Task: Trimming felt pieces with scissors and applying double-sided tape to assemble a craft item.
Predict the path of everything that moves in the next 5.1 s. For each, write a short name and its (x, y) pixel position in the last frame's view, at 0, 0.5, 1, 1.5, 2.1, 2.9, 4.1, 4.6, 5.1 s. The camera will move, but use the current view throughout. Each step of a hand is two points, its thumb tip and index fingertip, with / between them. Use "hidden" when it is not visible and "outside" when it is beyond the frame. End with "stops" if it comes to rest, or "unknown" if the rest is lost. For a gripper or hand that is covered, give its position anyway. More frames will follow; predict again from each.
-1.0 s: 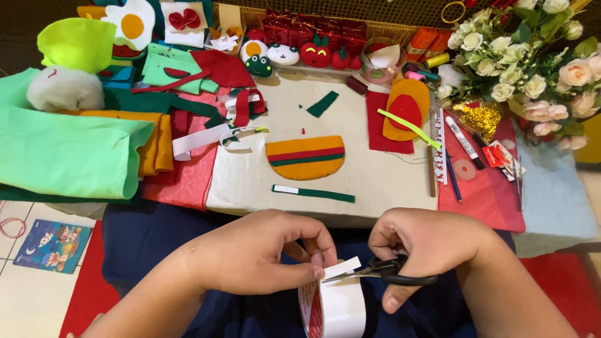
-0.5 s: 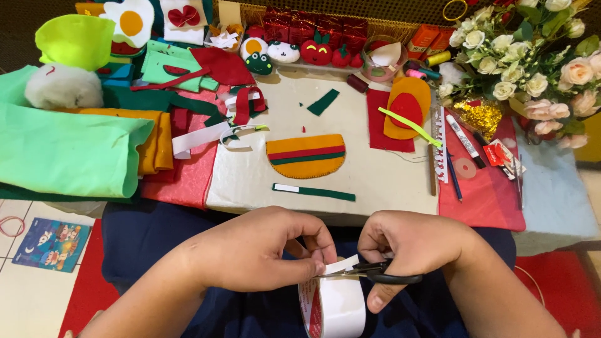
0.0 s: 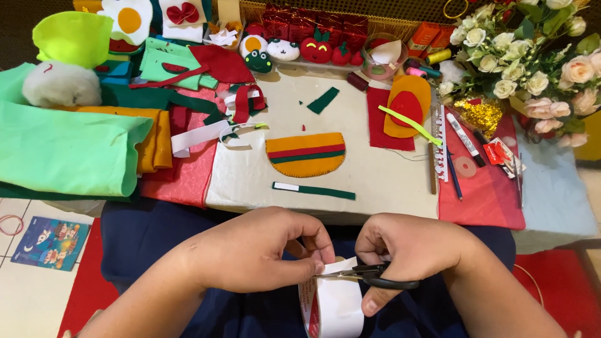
white double-sided tape roll: (332, 304) (333, 304) (335, 288) (332, 267) (407, 180) (407, 166) stops
black-handled scissors: (363, 273) (363, 272) (371, 268) (373, 260) (422, 180) (400, 149) (380, 157) stops
small white strip of tape: (339, 266) (339, 256) (327, 223) (337, 209) (311, 178) (316, 194) (341, 190) stops
left hand: (316, 266)/(329, 268) (318, 256)/(328, 260) (340, 268)/(321, 233) (345, 238)/(327, 216) (307, 193)/(308, 181) (306, 207)/(302, 179) (312, 221)/(328, 183) (321, 210)/(336, 186) (322, 209)/(335, 186)
right hand: (364, 311)/(394, 269) (365, 312)/(396, 265) (354, 264)/(331, 251) (357, 258)/(366, 247) (385, 198)/(436, 165) (383, 158)/(393, 141) (354, 195)/(348, 202) stops

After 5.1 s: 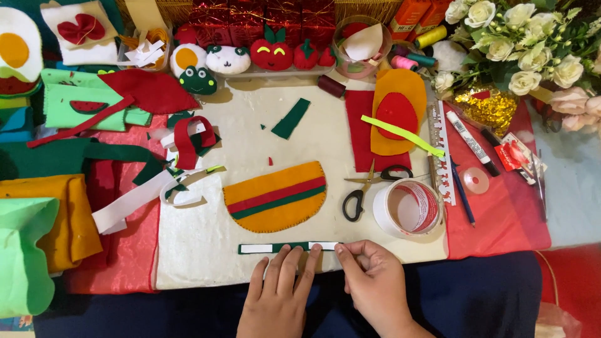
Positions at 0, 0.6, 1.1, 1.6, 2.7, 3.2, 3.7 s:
white double-sided tape roll: (407, 208) (407, 208) (407, 208) (407, 208) (407, 208) (397, 232) outside
left hand: (303, 279)/(316, 246) (303, 275)/(317, 246) (302, 280)/(315, 246) (300, 276)/(313, 247) (300, 281)/(308, 245) (332, 325)/(298, 247) outside/(271, 331)
right hand: (339, 247)/(337, 257) (335, 251)/(344, 259) (334, 249)/(344, 254) (346, 259)/(358, 259) (353, 271)/(342, 247) (396, 271)/(403, 260) (361, 228)/(402, 187)

